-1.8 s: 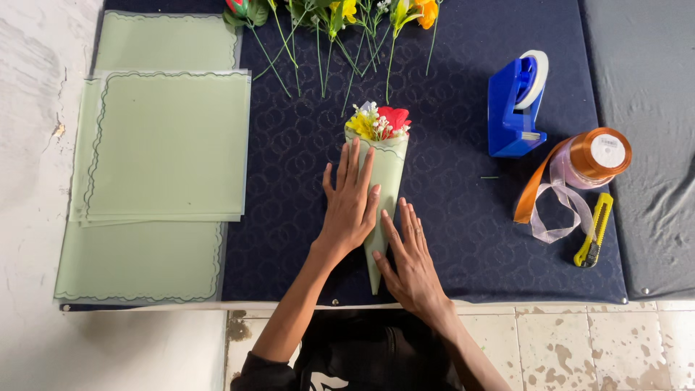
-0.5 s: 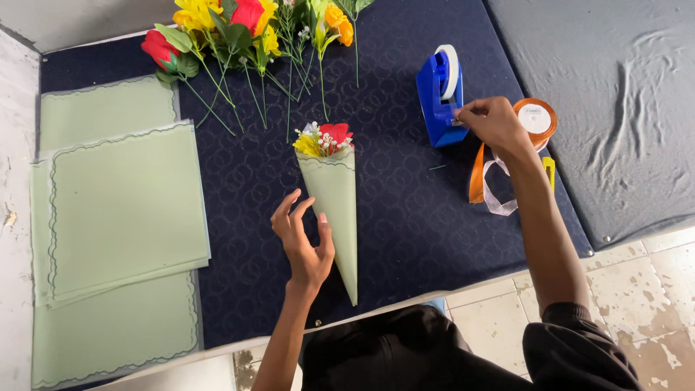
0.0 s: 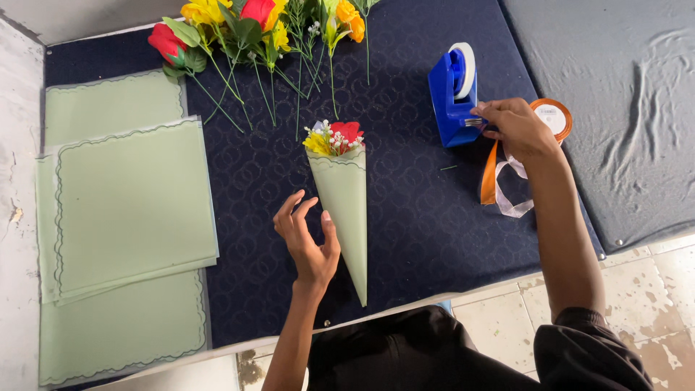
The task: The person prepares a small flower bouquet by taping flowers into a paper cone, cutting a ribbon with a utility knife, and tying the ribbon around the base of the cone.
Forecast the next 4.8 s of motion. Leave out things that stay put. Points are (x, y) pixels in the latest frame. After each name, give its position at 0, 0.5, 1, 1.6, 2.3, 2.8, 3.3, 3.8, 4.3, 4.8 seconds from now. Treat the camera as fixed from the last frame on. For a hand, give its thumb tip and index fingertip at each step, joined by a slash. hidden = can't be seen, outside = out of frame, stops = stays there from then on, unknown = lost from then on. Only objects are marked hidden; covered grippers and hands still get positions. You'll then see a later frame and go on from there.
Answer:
flower bouquet in green paper cone: (343, 195) (343, 195) (343, 195) (343, 195) (324, 202) (309, 212) (308, 214) (316, 213) stops
piece of clear tape: hidden hidden (475, 123) (474, 136) (380, 225) (353, 232) (332, 230) (344, 243) (340, 241) (337, 240)
left hand: (324, 214)/(318, 201) (326, 214)/(318, 200) (326, 214)/(317, 200) (334, 215)/(316, 201) (349, 237)/(309, 212) (330, 246)/(296, 223) (319, 242)/(295, 224) (333, 241)/(304, 227) stops
right hand: (474, 103)/(469, 113) (479, 132)/(482, 136) (470, 126)/(475, 139) (469, 138)/(479, 147) (383, 234)/(379, 232) (354, 231)/(350, 234) (334, 235)/(325, 226) (347, 238)/(345, 239) (342, 241)/(340, 240) (341, 243)/(342, 238)

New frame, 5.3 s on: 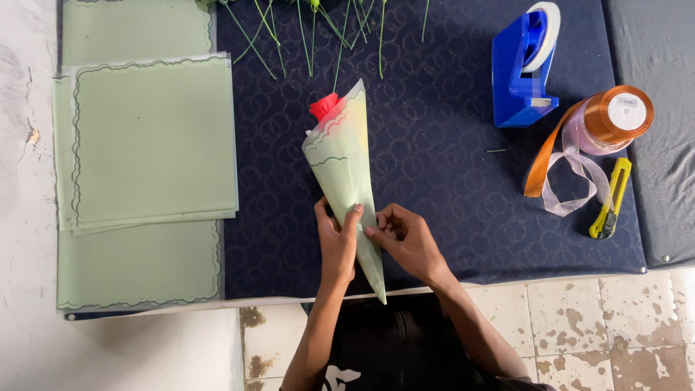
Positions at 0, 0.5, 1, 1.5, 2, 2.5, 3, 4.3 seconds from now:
flower bouquet in green paper cone: (346, 179) (349, 179) (353, 177) (352, 178) (354, 179) (377, 172) (381, 171) (369, 196)
left hand: (359, 202)/(334, 193) (359, 190)/(351, 181) (361, 192)/(355, 179) (364, 195)/(356, 178) (353, 199)/(351, 182) (398, 201)/(350, 175) (402, 172)/(367, 151) (354, 280)/(372, 211)
right hand: (366, 231)/(377, 230) (373, 249)/(369, 203) (367, 246)/(362, 204) (372, 240)/(362, 209) (377, 241)/(368, 209) (379, 257)/(388, 216) (390, 254)/(395, 224) (421, 137)/(425, 134)

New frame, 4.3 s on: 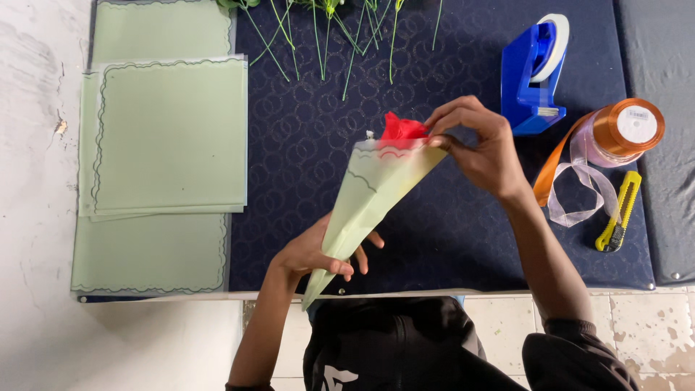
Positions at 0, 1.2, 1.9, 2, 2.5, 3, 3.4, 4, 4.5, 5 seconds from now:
flower bouquet in green paper cone: (371, 193) (386, 178) (392, 179) (393, 179) (390, 178) (394, 180) (394, 177) (393, 167) stops
left hand: (353, 274)/(375, 210) (388, 245)/(353, 210) (369, 178)/(359, 153) (362, 173)/(348, 146) (384, 195)/(351, 166) (428, 243)/(370, 200) (428, 244)/(388, 211) (409, 274)/(411, 270) (409, 276)/(412, 264) (391, 241)/(377, 215)
right hand: (424, 138)/(428, 136) (429, 169)/(431, 147) (371, 221)/(419, 168) (374, 221)/(419, 169) (405, 205)/(424, 165) (389, 146)/(391, 131) (362, 123)/(370, 131) (349, 116)/(371, 110) (354, 105)/(364, 94) (432, 162)/(450, 128)

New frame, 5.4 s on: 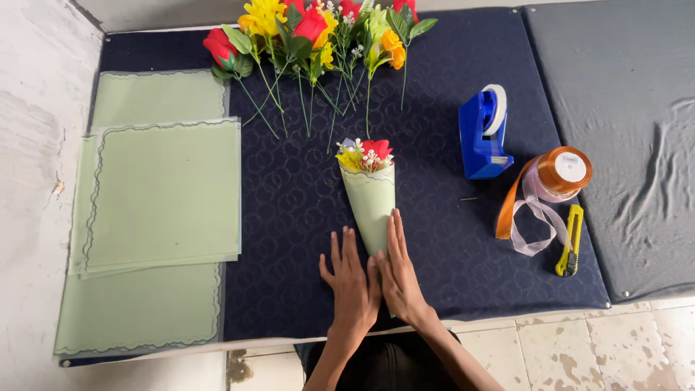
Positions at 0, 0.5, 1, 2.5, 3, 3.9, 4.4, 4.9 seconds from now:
flower bouquet in green paper cone: (371, 209) (354, 211) (350, 213) (360, 212) (353, 211) (359, 211) stops
left hand: (373, 260)/(351, 231) (364, 252)/(350, 215) (345, 247)/(333, 219) (368, 251)/(350, 219) (360, 250)/(344, 221) (374, 247)/(361, 215) (355, 252)/(347, 233) (357, 253)/(353, 238)
right hand: (381, 253)/(391, 217) (362, 266)/(360, 224) (357, 229)/(362, 192) (367, 224)/(368, 188) (358, 233)/(354, 198) (426, 228)/(418, 197) (489, 248)/(494, 234) (576, 243)/(591, 232)

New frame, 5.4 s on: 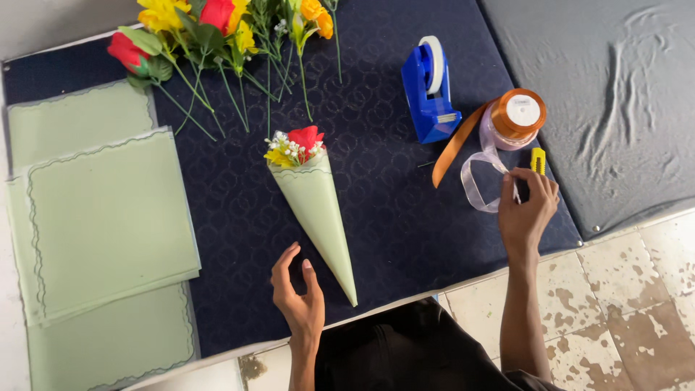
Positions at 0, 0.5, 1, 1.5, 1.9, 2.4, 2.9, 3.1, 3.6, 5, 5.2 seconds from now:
yellow utility knife: (538, 167) (538, 167) (538, 167) (538, 167) (538, 167) (538, 167) (537, 172) (536, 174) (536, 179) (469, 215) (467, 214)
sheer lilac ribbon: (485, 179) (417, 221) (411, 233) (409, 238) (425, 224) (417, 220) (385, 233) (383, 228) (389, 240) (400, 228) (399, 228)
left hand: (305, 263)/(298, 249) (389, 293)/(376, 258) (365, 306)/(371, 295) (341, 289)/(330, 287) (406, 288)/(387, 258) (374, 286)/(374, 278) (331, 301)/(336, 299) (330, 312)/(324, 304) (395, 223)/(398, 215) (417, 218)/(435, 188) (419, 215)/(434, 183)
right hand: (509, 177)/(510, 175) (387, 288)/(382, 286) (381, 302)/(378, 267) (415, 236)/(408, 233) (401, 265)/(394, 262) (468, 187)/(468, 172) (503, 148)/(508, 124) (500, 150)/(510, 122) (528, 189)/(543, 176) (461, 233)/(473, 199) (472, 226)/(463, 211)

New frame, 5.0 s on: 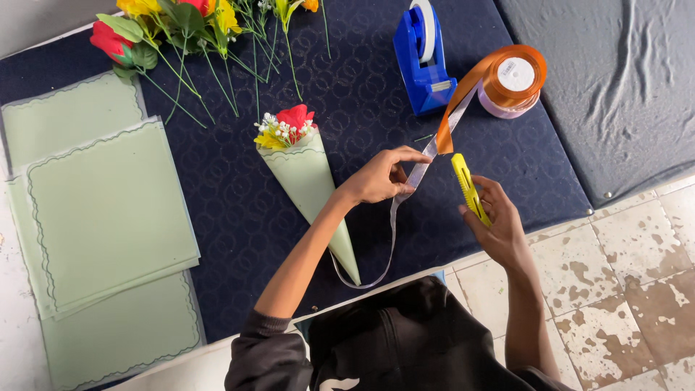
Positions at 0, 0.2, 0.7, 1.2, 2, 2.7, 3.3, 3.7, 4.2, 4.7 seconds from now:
yellow utility knife: (470, 190) (468, 189) (435, 216) (398, 275) (384, 294) (430, 250) (451, 206) (460, 205) (448, 196) (441, 191)
sheer lilac ribbon: (396, 206) (395, 207) (401, 215) (392, 224) (387, 234) (386, 228) (393, 222) (391, 221) (390, 224) (386, 227)
left hand: (414, 196)/(431, 163) (416, 192)/(430, 158) (424, 179)/(430, 143) (419, 180)/(427, 145) (418, 180)/(427, 147) (414, 191)/(428, 151) (420, 185)/(428, 148) (420, 188)/(429, 152) (408, 186)/(430, 155) (410, 193)/(431, 158)
right hand: (460, 209)/(472, 173) (472, 200)/(462, 186) (394, 233)/(418, 228) (355, 303)/(385, 295) (347, 327)/(371, 307) (427, 286)/(420, 260) (466, 221)/(447, 203) (469, 215)/(461, 207) (454, 214)/(453, 197) (445, 208)/(446, 189)

